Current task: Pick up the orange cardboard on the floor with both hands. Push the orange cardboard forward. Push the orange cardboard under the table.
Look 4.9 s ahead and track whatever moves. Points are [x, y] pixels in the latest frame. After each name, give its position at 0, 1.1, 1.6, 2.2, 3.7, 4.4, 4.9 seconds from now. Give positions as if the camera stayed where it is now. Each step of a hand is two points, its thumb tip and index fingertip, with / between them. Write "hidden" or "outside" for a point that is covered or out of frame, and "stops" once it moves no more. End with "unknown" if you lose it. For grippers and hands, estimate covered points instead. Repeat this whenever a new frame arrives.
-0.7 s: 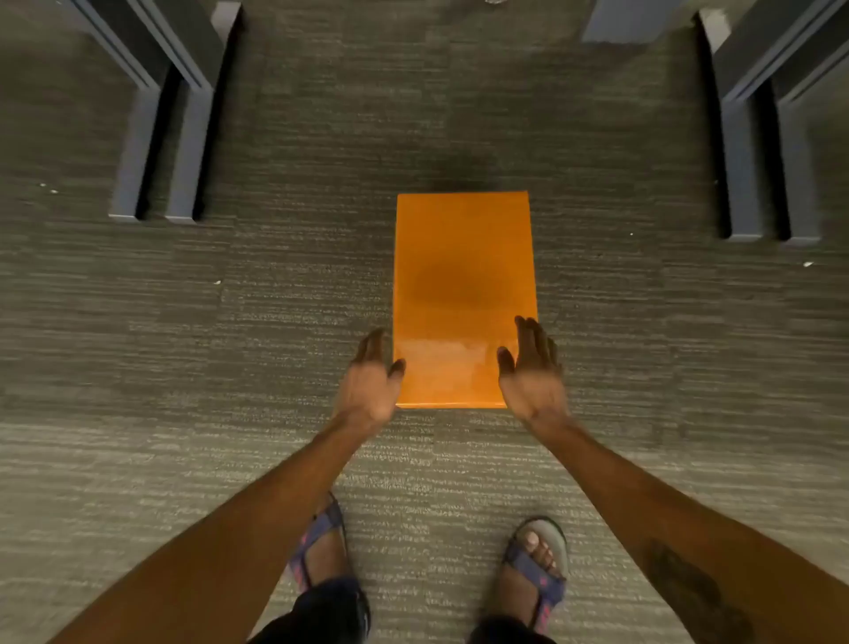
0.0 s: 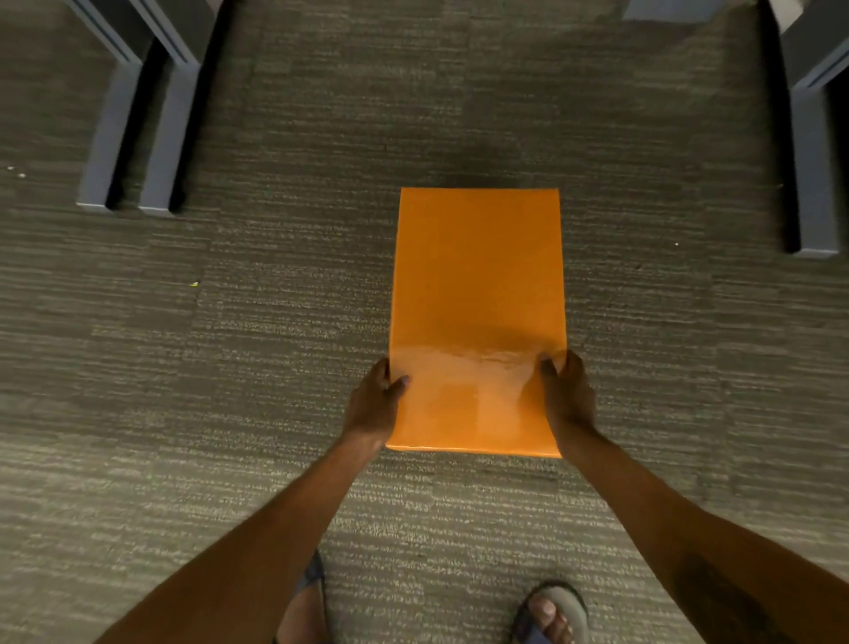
orange cardboard box: [478, 319] [361, 189] [327, 171] [323, 170] [299, 150] [222, 91] [209, 86]
left hand: [405, 373]/[405, 361] [283, 234]/[295, 230] [255, 214]/[269, 221] [260, 215]/[240, 192] [230, 205]/[236, 208] [156, 140]/[166, 140] [143, 130]/[150, 131]
right hand: [546, 354]/[560, 350] [424, 222]/[438, 224] [388, 202]/[399, 208] [374, 210]/[410, 189] [356, 201]/[358, 214] [282, 127]/[292, 141] [266, 120]/[281, 139]

